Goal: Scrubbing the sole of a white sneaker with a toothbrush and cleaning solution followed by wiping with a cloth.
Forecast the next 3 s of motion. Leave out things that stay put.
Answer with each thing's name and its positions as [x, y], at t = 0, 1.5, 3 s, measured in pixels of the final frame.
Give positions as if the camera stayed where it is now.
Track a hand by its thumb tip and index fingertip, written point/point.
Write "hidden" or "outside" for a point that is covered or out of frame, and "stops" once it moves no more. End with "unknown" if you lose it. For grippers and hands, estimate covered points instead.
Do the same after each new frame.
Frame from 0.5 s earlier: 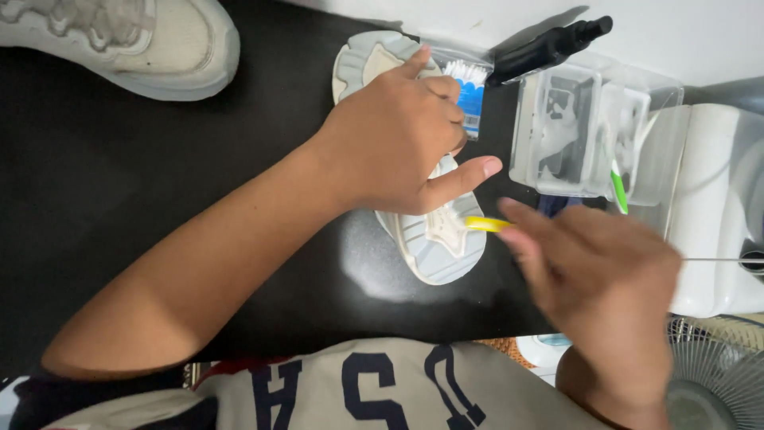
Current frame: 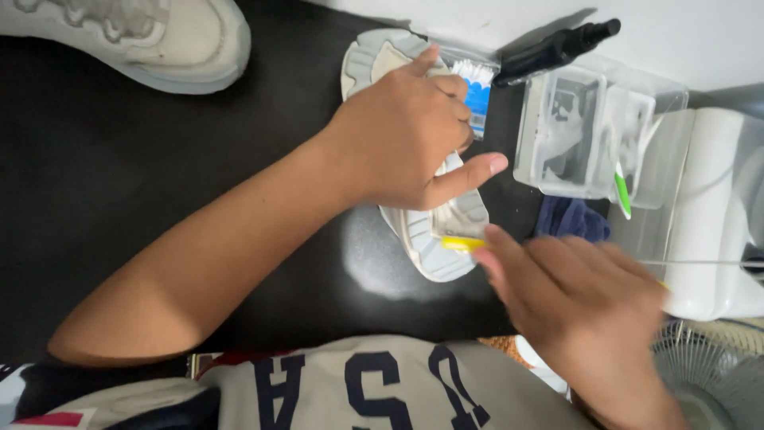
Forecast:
yellow toothbrush: [473, 245] [508, 265] [491, 307]
right hand: [478, 249]/[493, 239] [515, 261]/[521, 266] [504, 312]/[501, 303]

